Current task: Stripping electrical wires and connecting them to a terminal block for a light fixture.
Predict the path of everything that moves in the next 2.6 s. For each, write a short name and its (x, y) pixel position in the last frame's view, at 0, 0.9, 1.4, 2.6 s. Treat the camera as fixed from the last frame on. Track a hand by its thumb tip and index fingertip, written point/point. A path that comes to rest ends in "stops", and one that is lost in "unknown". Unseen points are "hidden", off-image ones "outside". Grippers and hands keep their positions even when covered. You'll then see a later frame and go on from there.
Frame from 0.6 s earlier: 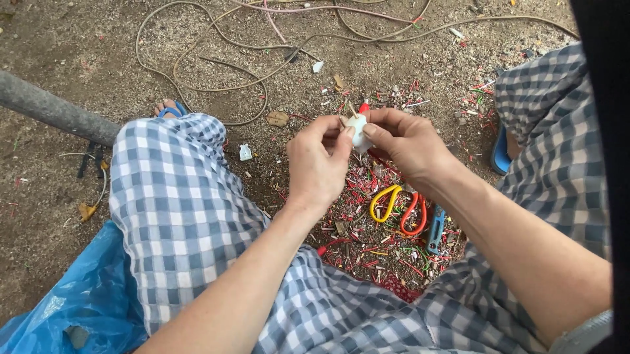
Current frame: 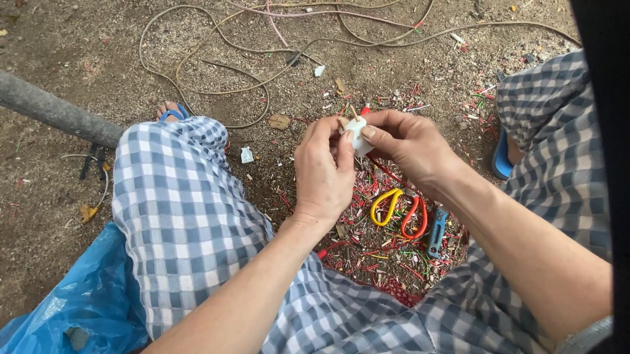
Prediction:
white plastic connector with red wire: (358, 136) (338, 135) (332, 139) (382, 197)
left hand: (347, 132)/(345, 124) (324, 124)/(328, 131) (316, 126)/(319, 139) (386, 186)/(370, 177)
right hand: (359, 129)/(357, 123) (369, 121)/(355, 139) (354, 128)/(344, 153) (386, 145)/(369, 169)

